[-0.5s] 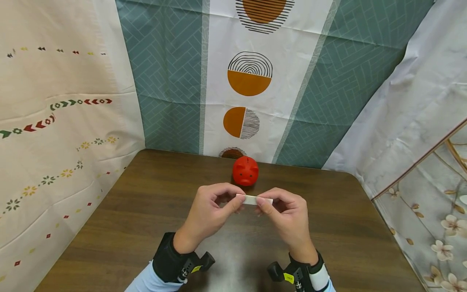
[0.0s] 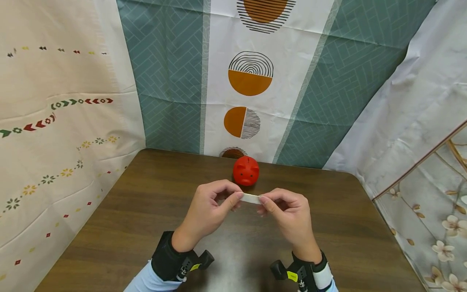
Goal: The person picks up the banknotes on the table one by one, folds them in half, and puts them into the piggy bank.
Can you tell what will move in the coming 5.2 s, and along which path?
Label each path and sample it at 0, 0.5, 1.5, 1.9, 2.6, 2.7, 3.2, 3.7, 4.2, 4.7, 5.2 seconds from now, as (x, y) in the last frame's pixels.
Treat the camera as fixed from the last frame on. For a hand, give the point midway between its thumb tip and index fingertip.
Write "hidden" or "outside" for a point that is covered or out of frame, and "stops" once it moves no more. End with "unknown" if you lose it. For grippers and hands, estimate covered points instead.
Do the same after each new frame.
folded pale banknote: (251, 199) (251, 199) (253, 199) (251, 196) (254, 163) (254, 160) (253, 155) (250, 158) (246, 158) hidden hidden
left hand: (240, 198) (244, 200) (245, 200) (240, 197) (238, 172) (239, 168) (246, 165) stops

